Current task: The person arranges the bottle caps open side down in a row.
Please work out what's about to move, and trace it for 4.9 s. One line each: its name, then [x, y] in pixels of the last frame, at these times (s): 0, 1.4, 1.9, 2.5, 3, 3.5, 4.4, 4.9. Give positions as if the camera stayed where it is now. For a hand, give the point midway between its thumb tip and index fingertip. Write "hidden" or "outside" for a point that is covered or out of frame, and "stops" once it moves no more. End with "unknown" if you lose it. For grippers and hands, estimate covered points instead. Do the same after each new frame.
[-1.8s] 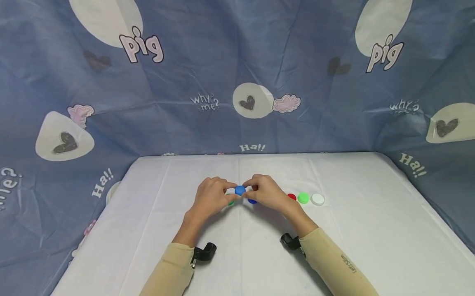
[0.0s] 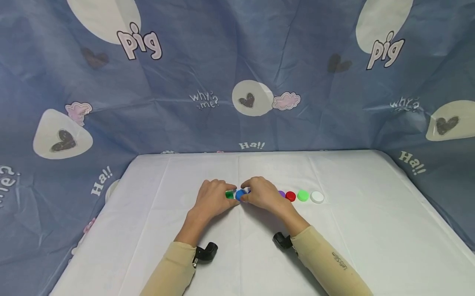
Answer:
dark green bottle cap: [229, 195] [225, 191] [226, 190] [225, 186] [225, 185] [225, 183] [227, 186] [230, 187]
left hand: [233, 195] [221, 194] [222, 192] [221, 188] [221, 187] [220, 185] [222, 188] [226, 187]
right hand: [236, 194] [225, 193] [222, 192] [224, 188] [224, 187] [224, 185] [227, 187] [230, 188]

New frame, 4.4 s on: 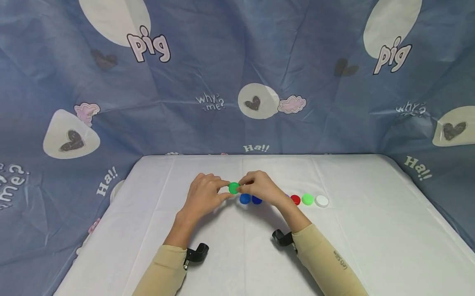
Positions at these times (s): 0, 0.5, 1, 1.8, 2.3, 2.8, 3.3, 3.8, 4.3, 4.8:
dark green bottle cap: [234, 188] [237, 189] [234, 188] [233, 187] [233, 189] [233, 193] [232, 197] stops
left hand: [227, 190] [231, 189] [230, 189] [228, 189] [228, 191] [228, 195] [227, 198] [227, 198] [226, 198] [215, 197]
right hand: [232, 189] [235, 190] [233, 189] [230, 189] [230, 190] [231, 195] [230, 197] [230, 198] [229, 196] [222, 196]

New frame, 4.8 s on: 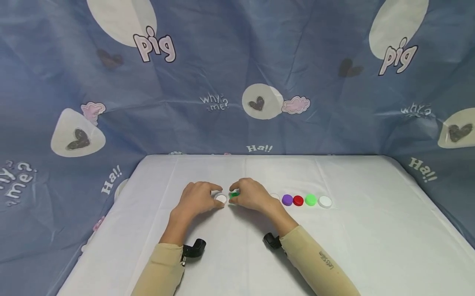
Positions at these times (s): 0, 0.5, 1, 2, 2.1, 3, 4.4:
white bottle cap: [220, 198] [221, 199] [221, 196] [225, 193] [225, 189] stops
left hand: [218, 197] [216, 200] [217, 199] [218, 192] [218, 189] stops
right hand: [225, 195] [221, 201] [221, 197] [221, 192] [222, 191] [220, 186] [225, 187]

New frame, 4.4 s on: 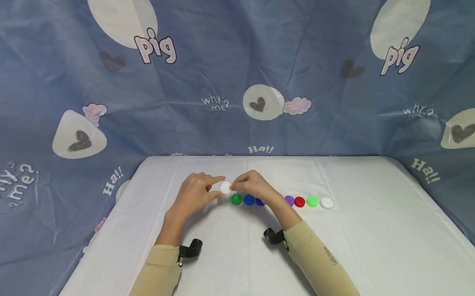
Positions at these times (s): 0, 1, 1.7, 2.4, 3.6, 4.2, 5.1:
white bottle cap: [226, 187] [227, 189] [224, 188] [224, 189] [223, 196] stops
left hand: [219, 187] [222, 192] [219, 191] [219, 191] [218, 198] stops
right hand: [226, 188] [228, 191] [221, 189] [221, 190] [221, 197] stops

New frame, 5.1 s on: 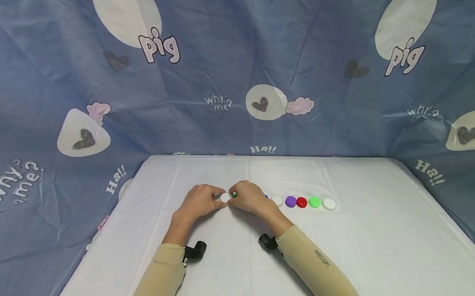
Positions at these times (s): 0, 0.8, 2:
left hand: [221, 199] [219, 195] [221, 185]
right hand: [223, 197] [225, 191] [239, 184]

